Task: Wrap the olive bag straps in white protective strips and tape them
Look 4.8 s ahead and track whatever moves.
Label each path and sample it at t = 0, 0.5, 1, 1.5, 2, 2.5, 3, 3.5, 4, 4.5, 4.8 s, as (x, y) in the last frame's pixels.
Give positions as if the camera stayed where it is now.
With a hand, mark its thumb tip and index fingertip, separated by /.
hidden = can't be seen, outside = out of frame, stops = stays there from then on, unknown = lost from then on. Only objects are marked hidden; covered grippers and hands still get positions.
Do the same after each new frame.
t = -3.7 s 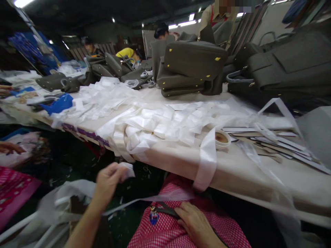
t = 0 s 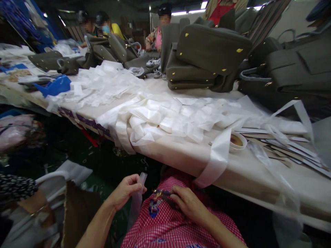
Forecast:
olive bag strap with gold buckle and clips: (168, 198) (196, 219) (200, 221) (214, 218) (203, 211) (209, 205) (204, 207) (200, 208) (214, 236) (222, 220) (217, 209)
translucent white protective sleeve: (138, 196) (158, 202) (152, 194) (151, 191) (159, 205) (169, 226) (173, 229) (172, 231) (158, 229) (165, 231) (176, 219)
left hand: (144, 187)/(141, 187) (169, 195)/(165, 194) (163, 185)/(163, 181) (159, 181)/(160, 175) (167, 203)/(163, 201) (169, 234)/(167, 222) (174, 232)/(176, 224) (185, 225)/(190, 224) (172, 229)/(175, 221) (178, 231)/(185, 232) (191, 217)/(197, 222)
right hand: (171, 195)/(173, 202) (176, 185)/(175, 202) (185, 188)/(180, 212) (190, 185)/(188, 195) (213, 189)/(196, 182) (229, 199)/(207, 191) (223, 204)/(200, 195) (203, 206)/(195, 203) (218, 216)/(202, 214) (230, 217)/(242, 230) (220, 206)/(233, 218)

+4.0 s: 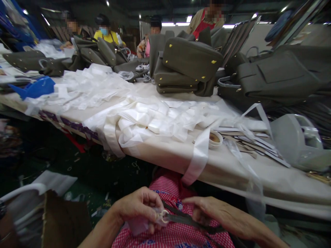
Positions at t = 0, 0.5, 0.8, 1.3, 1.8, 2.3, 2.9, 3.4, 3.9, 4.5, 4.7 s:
olive bag strap with gold buckle and clips: (194, 223) (201, 208) (197, 198) (193, 214) (199, 191) (193, 199) (185, 180) (182, 175) (172, 131) (164, 124) (165, 129)
translucent white protective sleeve: (145, 223) (151, 225) (162, 212) (165, 210) (153, 208) (163, 201) (170, 199) (166, 194) (158, 167) (145, 161) (149, 165)
left hand: (158, 220)/(161, 215) (163, 223)/(170, 223) (174, 208)/(181, 213) (180, 206)/(182, 210) (161, 202)/(169, 210) (171, 192)/(175, 201) (175, 191)/(182, 195) (174, 188)/(172, 190) (162, 151)/(166, 153) (159, 149)/(159, 139) (161, 151)/(160, 144)
right hand: (198, 204)/(186, 206) (208, 204)/(217, 214) (199, 196)/(209, 205) (185, 200)/(190, 206) (204, 190)/(203, 196) (200, 183)/(195, 194) (191, 172)/(192, 178) (190, 168)/(190, 175) (181, 126)/(185, 132) (175, 123)/(178, 124) (176, 127)/(178, 130)

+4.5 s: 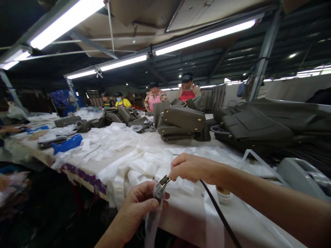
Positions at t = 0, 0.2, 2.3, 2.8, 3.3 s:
olive bag strap with gold buckle and clips: (167, 180) (168, 183) (185, 193) (173, 176) (162, 175)
translucent white protective sleeve: (154, 215) (157, 221) (122, 239) (106, 233) (121, 221)
left hand: (163, 202)/(164, 193) (165, 205)/(165, 198) (143, 209)/(147, 227) (126, 192)/(127, 205) (145, 184)/(153, 193)

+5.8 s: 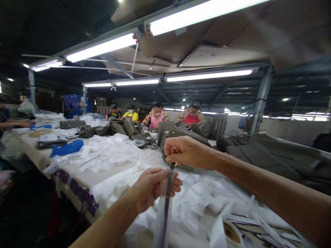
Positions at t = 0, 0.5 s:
olive bag strap with gold buckle and clips: (169, 189) (177, 211)
translucent white protective sleeve: (164, 210) (173, 230)
left hand: (174, 171)/(177, 177) (184, 174)/(185, 179)
right hand: (168, 160)/(170, 159) (176, 164)/(175, 165)

